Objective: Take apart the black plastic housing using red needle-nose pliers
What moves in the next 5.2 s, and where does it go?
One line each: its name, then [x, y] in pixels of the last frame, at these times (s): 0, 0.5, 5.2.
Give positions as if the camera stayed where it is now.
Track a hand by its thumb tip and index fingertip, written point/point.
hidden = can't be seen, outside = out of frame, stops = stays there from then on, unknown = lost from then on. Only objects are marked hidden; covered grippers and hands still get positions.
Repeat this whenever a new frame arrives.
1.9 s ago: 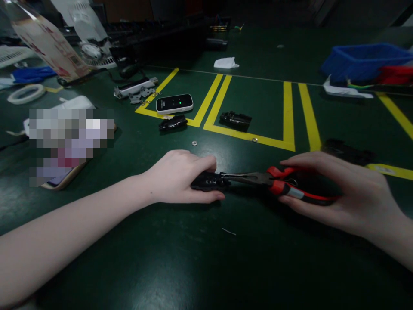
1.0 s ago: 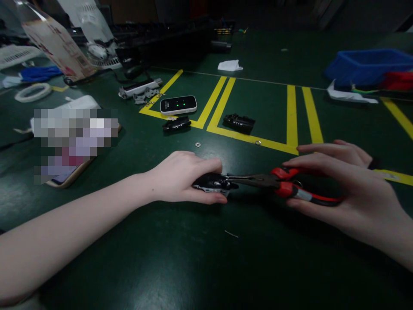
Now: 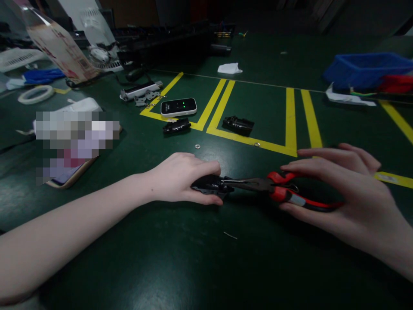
left hand: [222, 203]/[213, 182] [224, 202]/[212, 183] [227, 203]/[239, 165]

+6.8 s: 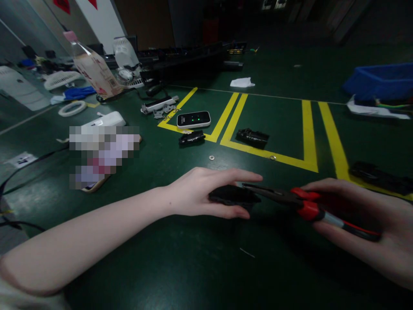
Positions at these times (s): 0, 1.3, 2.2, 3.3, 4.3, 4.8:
black plastic housing: [234, 196] [229, 189] [232, 205] [230, 196] [231, 194] [228, 198]
red needle-nose pliers: [306, 203] [319, 201] [294, 194] [323, 214] [327, 215] [276, 194]
left hand: [245, 219]/[260, 180] [242, 204]/[261, 179] [243, 219]/[261, 196] [229, 198]/[259, 188] [242, 221]/[246, 168] [251, 241]/[244, 182]
right hand: [308, 219]/[301, 192] [319, 216]/[315, 184] [302, 210]/[306, 176] [310, 213]/[313, 186] [307, 211]/[303, 190] [262, 184]/[263, 181]

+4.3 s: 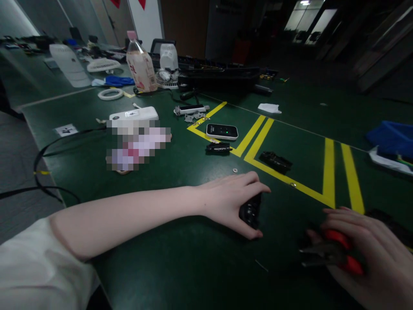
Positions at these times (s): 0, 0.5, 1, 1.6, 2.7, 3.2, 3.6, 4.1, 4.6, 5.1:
black plastic housing: [250, 210] [248, 213] [247, 217] [246, 216] [246, 211] [245, 211] [244, 213] [249, 201] [250, 207] [254, 210]
red needle-nose pliers: [341, 252] [297, 221] [290, 218] [290, 219] [288, 220] [288, 220] [287, 221] [295, 214] [300, 213] [306, 222]
left hand: [260, 238]/[269, 190] [270, 258]/[264, 202] [266, 257]/[262, 201] [267, 255]/[262, 202] [268, 247]/[259, 201] [269, 246]/[258, 201] [268, 255]/[250, 211] [256, 219]/[271, 173] [267, 234]/[251, 200] [277, 245]/[253, 204]
right hand: [321, 244]/[320, 224] [283, 209]/[286, 206] [280, 211]/[283, 209] [280, 213]/[283, 211] [277, 214]/[282, 215] [276, 216]/[281, 218] [277, 217]/[283, 219] [284, 209]/[291, 212] [285, 211]/[293, 214] [286, 221]/[296, 227]

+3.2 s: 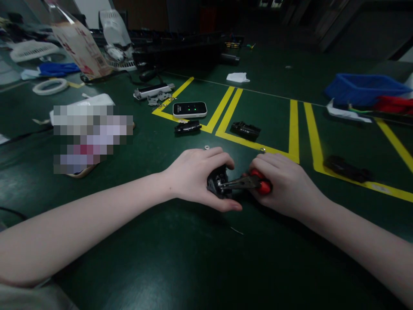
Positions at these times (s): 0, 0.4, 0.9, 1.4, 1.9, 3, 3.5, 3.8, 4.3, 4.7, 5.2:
black plastic housing: [218, 183] [217, 185] [221, 173] [222, 178] [223, 179] [225, 184] [223, 182] [223, 181] [222, 181] [223, 183] [222, 178]
red needle-nose pliers: [259, 182] [259, 183] [265, 174] [270, 172] [274, 179] [278, 178] [281, 181] [285, 180] [284, 181] [282, 181] [282, 176]
left hand: [241, 209]/[231, 170] [239, 218]/[224, 182] [230, 188]/[239, 140] [239, 199]/[224, 171] [244, 207]/[224, 174] [240, 209]/[243, 179] [243, 207]/[251, 172] [242, 203]/[246, 171] [240, 203]/[245, 171] [241, 201]/[253, 173] [240, 197]/[255, 167]
right hand: [250, 181]/[254, 181] [250, 181]/[256, 181] [257, 173]/[262, 174] [257, 174]/[264, 175] [258, 182]/[267, 186] [260, 181]/[269, 183] [263, 184]/[275, 189] [266, 184]/[277, 188] [267, 184]/[279, 188] [266, 184]/[277, 187] [266, 180]/[275, 177]

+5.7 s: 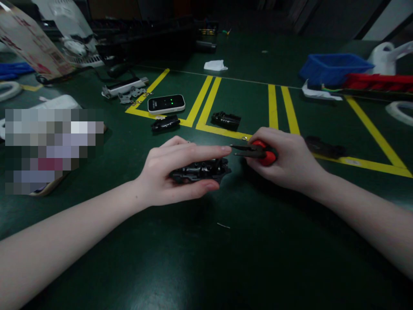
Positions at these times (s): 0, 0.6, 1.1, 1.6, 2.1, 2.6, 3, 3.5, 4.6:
black plastic housing: [200, 171] [204, 178] [206, 181] [210, 170] [182, 66] hidden [210, 170] [204, 190] [213, 234]
red needle-nose pliers: [263, 152] [253, 156] [256, 155] [267, 149] [259, 149] [297, 157] [340, 165] [309, 188] [282, 206]
left hand: [218, 187]/[233, 156] [218, 183]/[232, 169] [224, 192]/[237, 168] [221, 183]/[223, 148] [233, 43]/[202, 1] unknown
right hand: [246, 158]/[251, 154] [243, 159]/[248, 155] [237, 157]/[241, 147] [244, 150]/[248, 142] [252, 159]/[258, 140] unknown

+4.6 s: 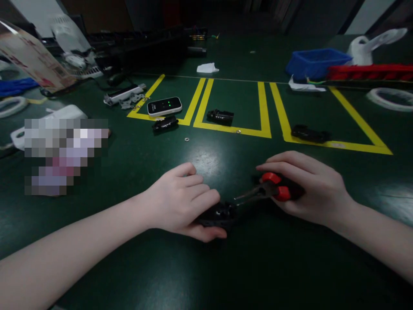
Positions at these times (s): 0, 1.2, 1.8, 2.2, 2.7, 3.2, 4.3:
black plastic housing: [216, 215] [213, 224] [213, 219] [212, 202] [212, 196] [212, 188] [210, 195]
red needle-nose pliers: [275, 187] [268, 195] [269, 194] [269, 189] [269, 183] [267, 180] [264, 182]
left hand: [226, 232]/[207, 204] [226, 236]/[207, 210] [225, 229]/[209, 204] [233, 225]/[218, 195] [227, 213]/[222, 192] [227, 204]/[226, 179] [223, 211]/[225, 192]
right hand: [267, 185]/[259, 170] [256, 205]/[259, 182] [257, 205]/[259, 183] [268, 198]/[262, 181] [271, 186]/[264, 176] [263, 180]/[262, 174] [259, 184]/[262, 179]

